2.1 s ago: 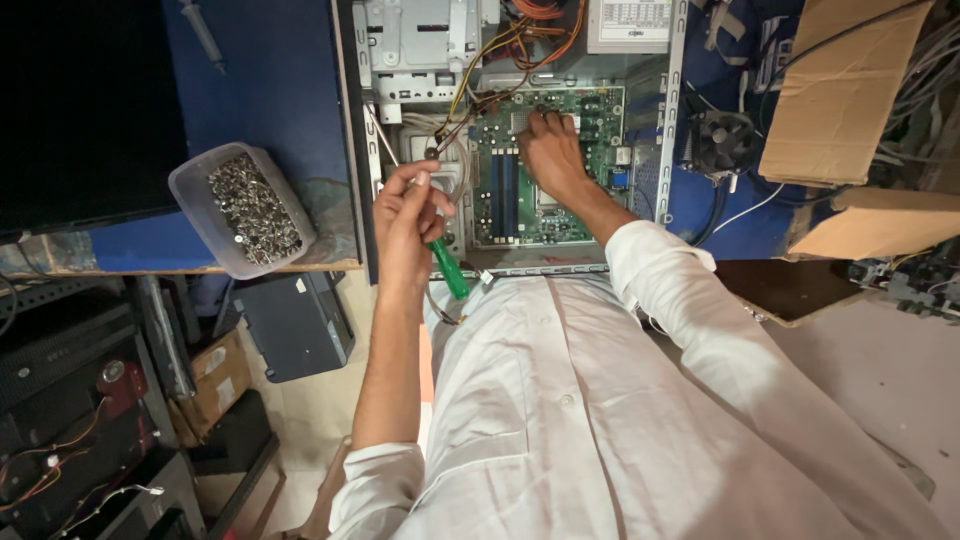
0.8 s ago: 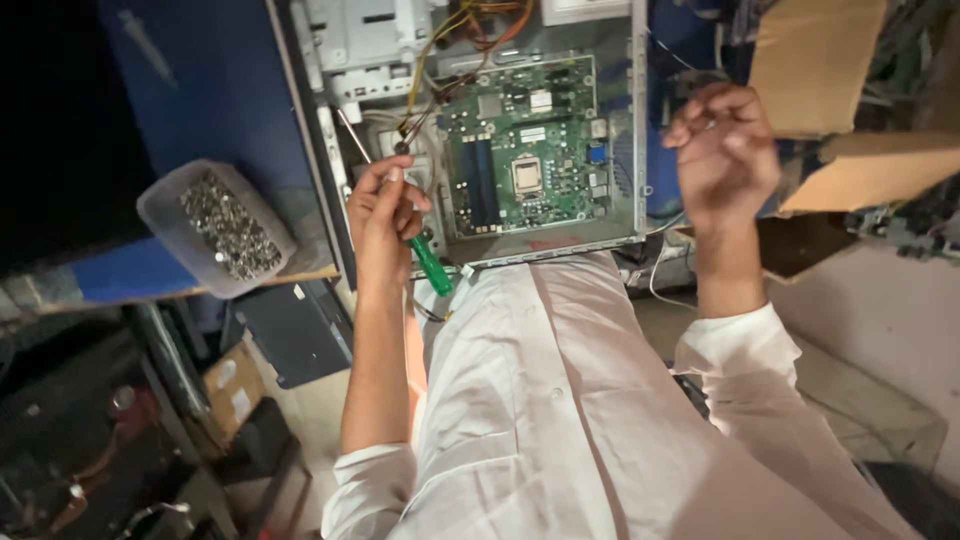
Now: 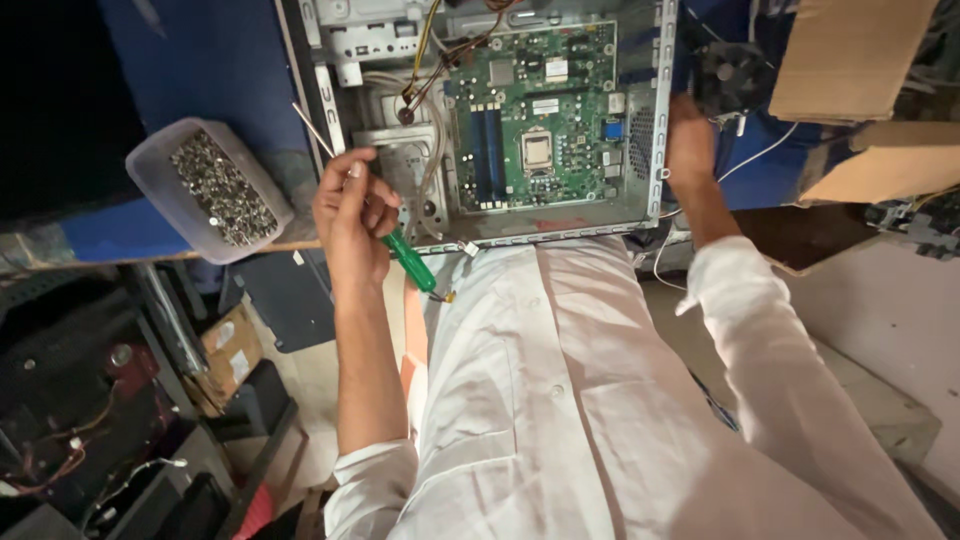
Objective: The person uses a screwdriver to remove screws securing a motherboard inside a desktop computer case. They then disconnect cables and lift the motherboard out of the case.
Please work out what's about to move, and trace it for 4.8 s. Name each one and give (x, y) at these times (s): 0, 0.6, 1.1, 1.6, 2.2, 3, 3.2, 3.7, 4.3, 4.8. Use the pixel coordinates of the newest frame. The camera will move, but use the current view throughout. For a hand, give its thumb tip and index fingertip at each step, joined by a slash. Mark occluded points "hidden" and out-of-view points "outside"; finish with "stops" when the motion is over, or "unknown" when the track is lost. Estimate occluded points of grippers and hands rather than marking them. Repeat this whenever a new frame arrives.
green-handled screwdriver: (365, 202) (358, 187) (343, 200) (342, 198) (347, 198) (357, 197) (364, 189) (362, 203) (355, 202) (345, 202)
left hand: (356, 167)/(366, 157) (353, 159)/(365, 146) (333, 171)/(346, 160) (335, 167)/(348, 156) (338, 168)/(351, 157) (348, 165)/(360, 154) (359, 159)/(373, 148) (355, 172)/(366, 162) (345, 174)/(357, 161) (337, 173)/(350, 161)
right hand: (670, 95)/(663, 95) (480, 215)/(485, 210) (471, 221)/(481, 216) (477, 216)/(478, 213) (473, 217)/(477, 213) (519, 138)/(509, 134) (517, 156)/(512, 154) (515, 211)/(519, 198) stops

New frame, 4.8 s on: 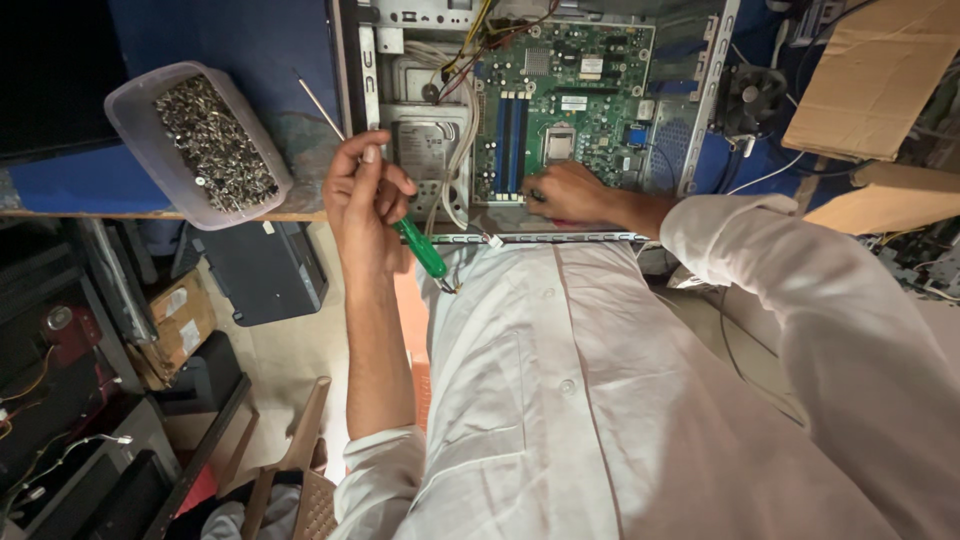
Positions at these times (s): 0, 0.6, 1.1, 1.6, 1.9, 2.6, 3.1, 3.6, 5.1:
green-handled screwdriver: (374, 181) (389, 172) (395, 176) (397, 172) (400, 171) (425, 160) (451, 175) (552, 148) (691, 118)
left hand: (370, 149)/(383, 137) (388, 139)/(400, 129) (398, 142)/(411, 132) (399, 138)/(412, 128) (403, 136)/(415, 126) (436, 129)/(447, 121) (471, 142)/(483, 136) (584, 145)/(592, 122) (535, 112)/(475, 77)
right hand: (528, 204)/(533, 196) (562, 165)/(555, 151) (524, 211)/(534, 109) (518, 193)/(538, 97) (525, 165)/(534, 87) (697, 126)/(694, 124) (685, 127)/(681, 118) (644, 167)/(652, 144) (674, 127)/(689, 117)

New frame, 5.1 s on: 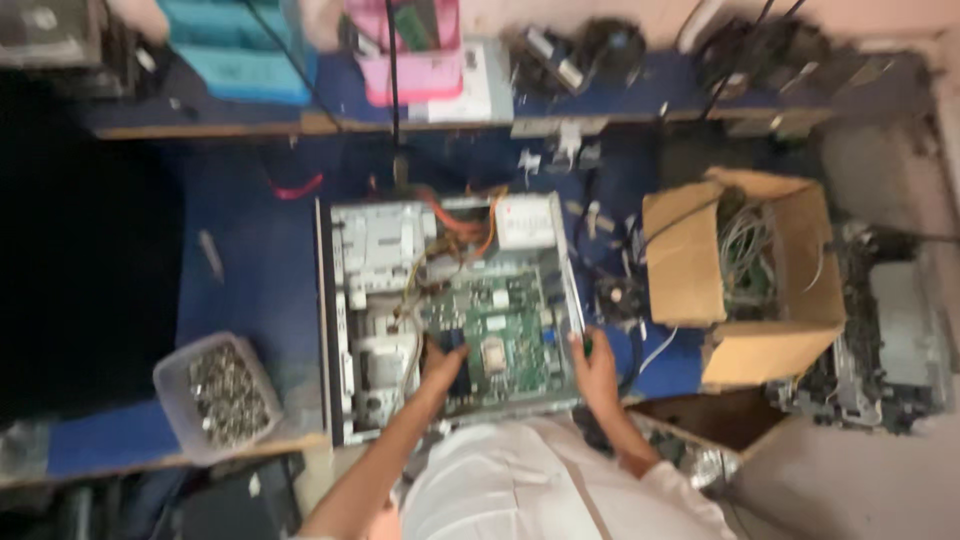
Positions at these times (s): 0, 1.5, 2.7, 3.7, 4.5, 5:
green motherboard: (492, 336) (496, 337) (489, 335) (488, 328) (488, 337) (514, 334)
green-handled screwdriver: (582, 322) (580, 329) (585, 335) (580, 322) (547, 317) (567, 312)
left hand: (473, 338)/(428, 323) (546, 338)/(547, 314) (546, 338)/(542, 318) (533, 333)/(535, 311) (524, 334)/(524, 310) (544, 328)/(543, 300)
right hand: (570, 330)/(582, 322) (572, 341)/(583, 338) (583, 342)/(586, 339) (554, 360)/(582, 341) (523, 356)/(558, 355) (545, 352)/(579, 349)

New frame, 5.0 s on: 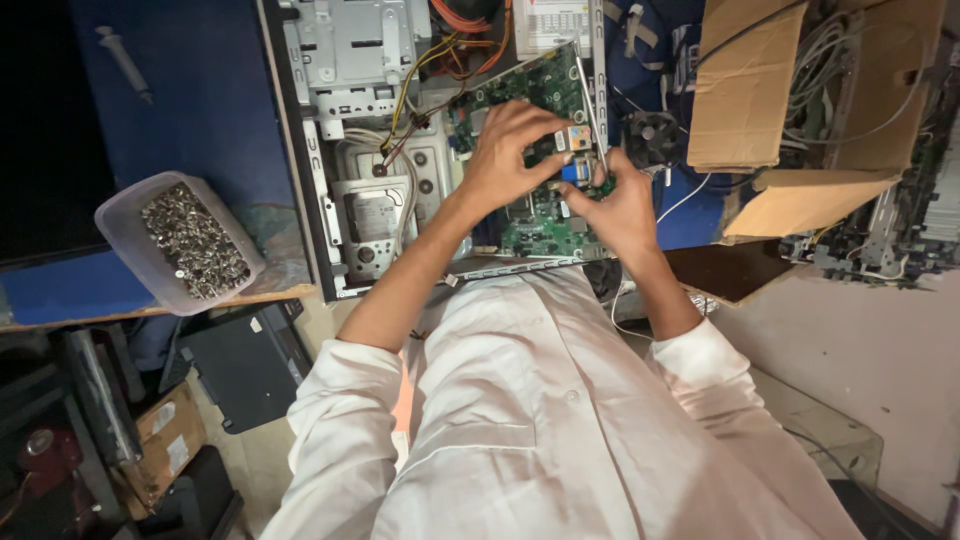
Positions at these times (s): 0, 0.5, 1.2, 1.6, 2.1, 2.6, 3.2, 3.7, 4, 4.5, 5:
green motherboard: (534, 162) (544, 149) (567, 147) (583, 149) (537, 143) (379, 169) (213, 240) (397, 203) (453, 220) (348, 119) (299, 85)
green-handled screwdriver: (595, 138) (638, 119) (722, 114) (742, 125) (705, 121) (650, 122) (573, 148) (601, 200) (612, 224) (516, 98) (463, 57)
left hand: (565, 158)/(567, 122) (481, 128)/(459, 97) (471, 152)/(472, 153) (491, 152)/(512, 151) (454, 183)/(467, 165) (315, 251)/(326, 226) (191, 353)/(196, 287) (327, 279)/(333, 247) (382, 267)/(383, 234) (287, 176)/(279, 144) (249, 147)/(242, 113)
right hand: (563, 187)/(604, 184) (592, 173)/(636, 171) (658, 164)/(691, 165) (691, 164)/(714, 166) (663, 156)/(661, 140) (630, 134)/(628, 142) (568, 188)/(569, 173) (575, 219)/(569, 225) (585, 233)/(576, 235) (479, 107)/(495, 127) (415, 68)/(441, 90)

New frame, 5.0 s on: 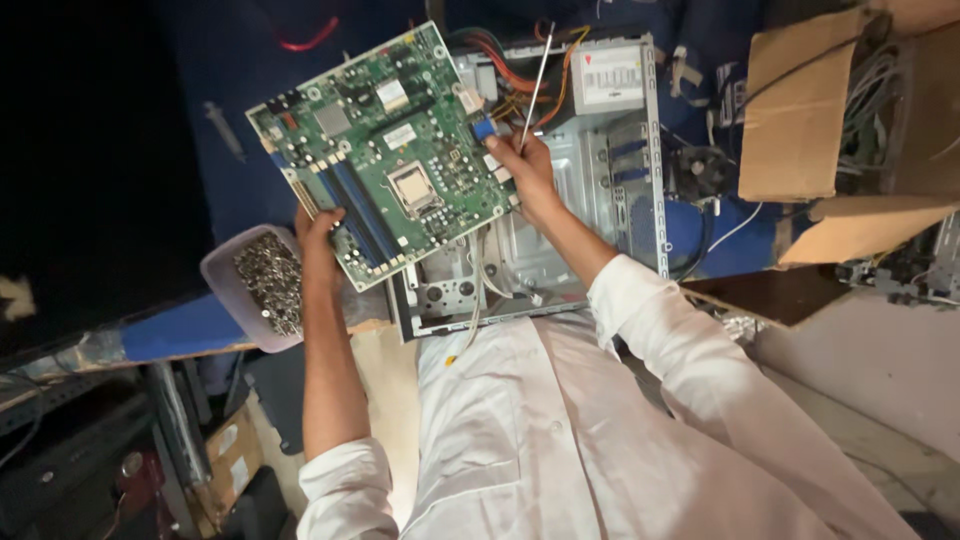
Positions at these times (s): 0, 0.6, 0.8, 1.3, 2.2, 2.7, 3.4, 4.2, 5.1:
green motherboard: (382, 153) (391, 153) (390, 153) (388, 158) (394, 166) (402, 177) (393, 159) (470, 132) (605, 125)
green-handled screwdriver: (530, 120) (533, 124) (537, 137) (631, 220) (647, 247) (697, 190) (640, 173) (635, 158) (729, 174)
left hand: (337, 208)/(329, 177) (313, 196)/(325, 181) (299, 210)/(328, 190) (325, 280)/(338, 269) (366, 281)/(356, 268) (350, 282)/(346, 261) (333, 203)/(334, 184) (384, 179)/(369, 161) (536, 146)/(528, 127)
right hand: (485, 132)/(509, 149) (512, 123)/(497, 128) (521, 134)/(509, 143) (624, 224)/(609, 222) (644, 255)/(624, 244) (691, 204)/(697, 182) (621, 165)/(605, 150) (605, 155)/(595, 155) (703, 165)/(694, 164)

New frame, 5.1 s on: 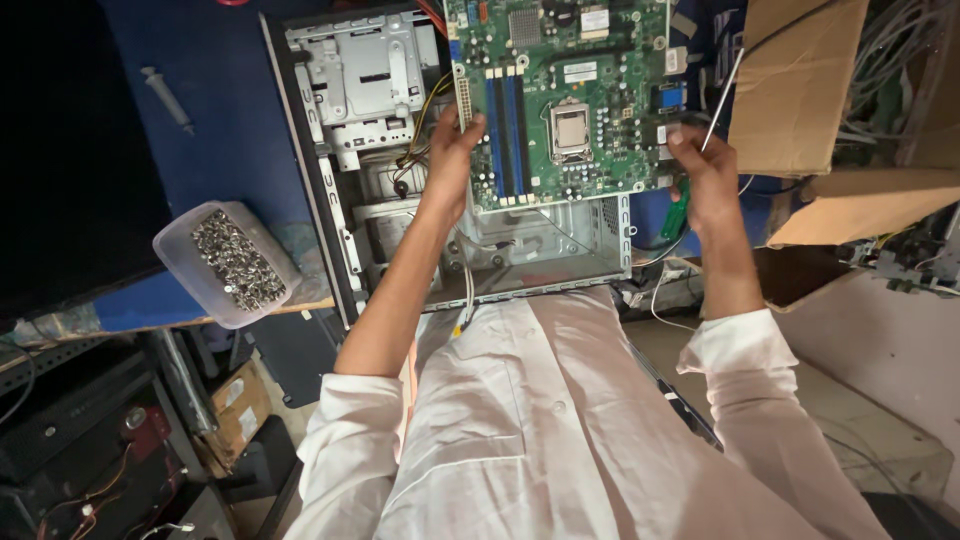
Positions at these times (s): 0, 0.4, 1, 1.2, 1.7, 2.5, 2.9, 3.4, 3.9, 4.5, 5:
green motherboard: (564, 90) (573, 86) (581, 105) stops
green-handled screwdriver: (703, 147) (708, 144) (693, 216) (608, 228) (481, 252) (330, 208) (308, 204) (298, 222) (425, 221) (426, 230) (429, 221)
grey cables with small connectors: (462, 247) (462, 247) (462, 247) (462, 247) (462, 247) (480, 235) (475, 219) (475, 215) hidden hidden hidden
left hand: (485, 116)/(479, 92) (483, 107)/(483, 93) (400, 223)/(399, 192) (396, 220)/(402, 205) (398, 212)/(404, 205) (333, 220)/(341, 206) (320, 220)/(328, 198) (321, 227)/(319, 203) (432, 242)/(439, 227) (429, 244)/(423, 234) (430, 241)/(425, 236)
right hand: (674, 136)/(667, 134) (688, 124)/(677, 129) (671, 191)/(681, 199) (585, 242)/(592, 240) (475, 261)/(471, 252) (447, 259)/(440, 260) (445, 239)/(445, 229) (444, 227)/(452, 243) stops

